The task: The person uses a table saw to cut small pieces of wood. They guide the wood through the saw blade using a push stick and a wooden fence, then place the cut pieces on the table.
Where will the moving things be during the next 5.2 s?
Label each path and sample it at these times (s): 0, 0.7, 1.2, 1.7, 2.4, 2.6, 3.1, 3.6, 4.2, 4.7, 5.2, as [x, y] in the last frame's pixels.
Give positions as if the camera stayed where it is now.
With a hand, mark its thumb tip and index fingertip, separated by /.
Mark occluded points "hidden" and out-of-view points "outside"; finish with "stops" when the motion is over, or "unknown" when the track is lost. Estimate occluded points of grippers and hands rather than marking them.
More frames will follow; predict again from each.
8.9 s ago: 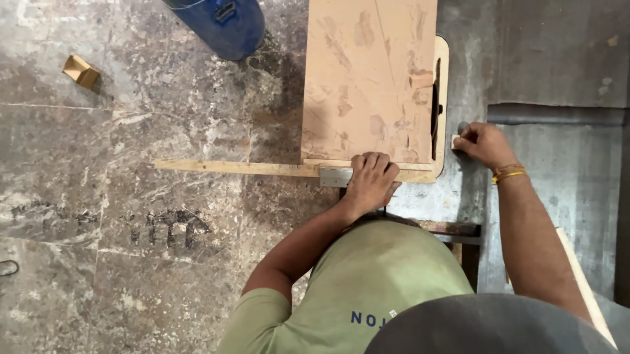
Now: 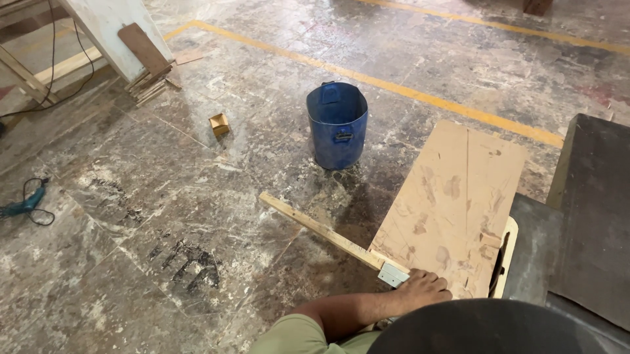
wooden saw sled with long fence: [451, 211] [458, 209] [454, 218] [451, 213] [449, 214] [447, 210] [458, 211] [452, 216] [465, 213] [463, 208] [455, 205]
thin wood strip: [406, 270] [425, 278] [419, 287] [421, 284] [422, 285] [423, 283] [424, 283] [419, 282] [431, 283] [428, 282] [423, 272]
left hand: [423, 294]/[446, 294] [444, 313]/[446, 299] [435, 320]/[438, 306] [438, 313]/[440, 298] [438, 314]/[442, 297] [439, 312]/[443, 296] [436, 311]/[447, 296] [431, 308]/[441, 295] [435, 308]/[448, 292] [438, 308]/[450, 293] [437, 301]/[442, 287]

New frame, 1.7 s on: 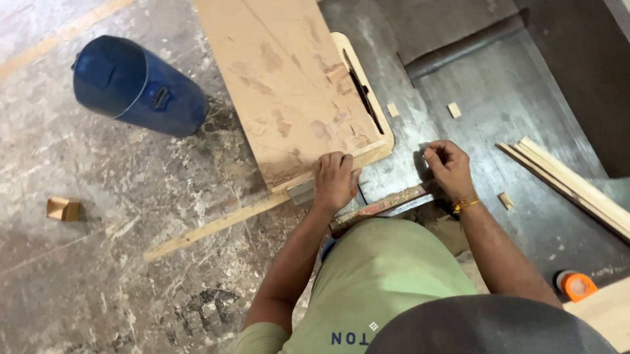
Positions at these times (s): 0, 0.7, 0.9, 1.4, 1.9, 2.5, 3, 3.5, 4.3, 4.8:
wooden saw sled with long fence: [290, 87] [289, 90] [285, 88] [293, 78] [294, 87] [300, 73] [294, 71] [288, 73] [280, 73] [276, 81]
thin wood strip: [330, 166] [331, 167] [330, 165] [331, 164] [328, 166] [335, 158] [332, 160] [324, 155] [320, 147] [324, 145]
left hand: [359, 172]/[351, 159] [360, 172]/[351, 158] [359, 171]/[351, 157] [357, 172]/[354, 153] [353, 173]/[350, 156] [356, 168]/[352, 149] [357, 168]/[353, 149] [353, 163]/[346, 149] [344, 156]/[341, 137] [345, 157]/[342, 136]
right hand: [428, 152]/[430, 148] [486, 163]/[488, 162] [470, 147]/[473, 143] [434, 212]/[430, 211] [434, 238]/[440, 234] [419, 173]/[426, 175] [420, 209]/[426, 220] [401, 225]/[401, 219] [429, 239]/[422, 229] [439, 228]/[435, 223]

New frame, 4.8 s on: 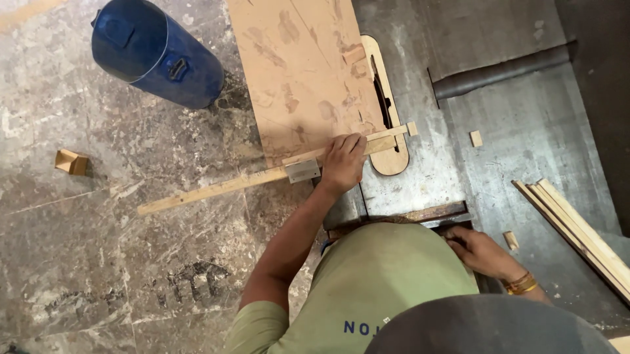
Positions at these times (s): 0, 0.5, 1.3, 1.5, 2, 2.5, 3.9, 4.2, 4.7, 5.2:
wooden saw sled with long fence: [305, 71] [302, 73] [313, 75] [317, 75] [316, 75] [317, 78] [310, 78] [312, 77] [322, 87] [323, 88]
thin wood strip: [345, 145] [344, 145] [352, 145] [355, 145] [351, 147] [349, 145] [337, 144] [339, 145] [346, 157] [346, 156]
small cut wood piece: hidden hidden hidden hidden hidden hidden [412, 119] [488, 128] [486, 135] [484, 135]
left hand: [364, 159]/[365, 138] [363, 159]/[363, 139] [368, 160]/[368, 140] [369, 162]/[372, 140] [367, 163]/[370, 141] [367, 159]/[369, 140] [366, 156]/[366, 137] [368, 157]/[369, 140] [374, 169]/[375, 150] [373, 167]/[374, 149]
right hand: [449, 245]/[446, 240] [455, 198]/[454, 182] [441, 114]/[440, 104] [437, 121]/[432, 110] [414, 133]/[411, 128] [417, 126]/[409, 122] [422, 122]/[422, 116] [491, 136]/[494, 129] [481, 142]/[493, 142] [475, 137]/[490, 129]

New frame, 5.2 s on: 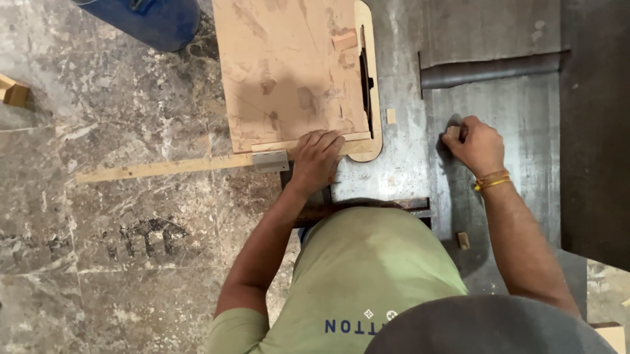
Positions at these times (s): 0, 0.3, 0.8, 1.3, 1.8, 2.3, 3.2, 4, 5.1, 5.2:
wooden saw sled with long fence: [290, 61] [290, 59] [292, 61] [292, 58] [288, 57] [287, 55] [290, 58] [288, 49] stops
thin wood strip: [311, 142] [311, 140] [312, 139] [313, 140] [310, 140] [310, 139] [313, 139] [315, 131] [325, 127] [325, 127]
small cut wood piece: [452, 133] [454, 131] [461, 134] [467, 134] [480, 128] [469, 134] hidden hidden [493, 159] [493, 159]
small cut wood piece: [456, 131] [457, 129] [463, 133] [472, 134] [489, 130] [474, 136] hidden hidden hidden hidden
left hand: [338, 157]/[341, 137] [336, 154]/[342, 137] [337, 152]/[343, 135] [340, 155]/[343, 136] [338, 155]/[342, 135] [340, 154]/[341, 135] [339, 154]/[344, 129] [338, 147]/[332, 127] [329, 144]/[338, 123] [328, 143]/[337, 123]
right hand: [446, 132]/[462, 125] [451, 128]/[460, 130] [457, 132]/[467, 131] [465, 141]/[481, 115] [488, 130]/[492, 116] [468, 132]/[471, 124] [488, 142]/[508, 131] [455, 148]/[463, 131] [436, 144]/[441, 130] [435, 144]/[441, 129]

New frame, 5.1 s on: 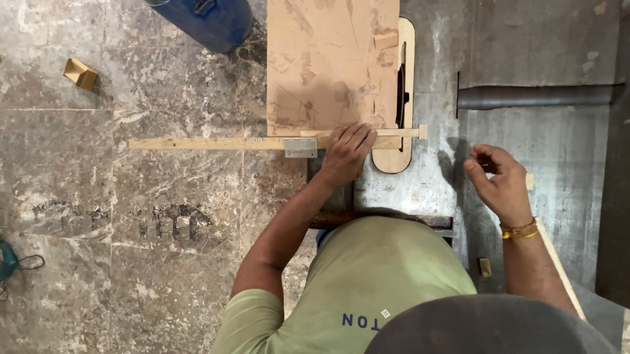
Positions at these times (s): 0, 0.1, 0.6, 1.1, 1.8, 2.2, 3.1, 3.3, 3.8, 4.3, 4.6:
wooden saw sled with long fence: [333, 54] [332, 54] [334, 53] [332, 51] [331, 55] [333, 52] [332, 47] [330, 44] [332, 51] [345, 59] [343, 57]
small cut wood piece: hidden hidden hidden hidden hidden hidden [409, 127] [415, 123] [534, 164] [537, 182] [537, 182]
left hand: [361, 150]/[372, 131] [359, 148]/[371, 130] [360, 149]/[372, 130] [357, 150]/[372, 129] [359, 147]/[372, 128] [361, 144]/[373, 129] [361, 140]/[375, 124] [360, 142]/[374, 122] [371, 155]/[377, 133] [378, 161]/[379, 132] [370, 158]/[367, 133]
right hand: [468, 162]/[475, 149] [467, 162]/[474, 149] [461, 160]/[468, 146] [461, 163]/[467, 147] [457, 163]/[463, 148] [446, 132]/[448, 121] [416, 128]/[418, 125] [424, 125]/[425, 121] [527, 170]/[537, 169] [544, 179]/[568, 170] [513, 171]/[536, 155]

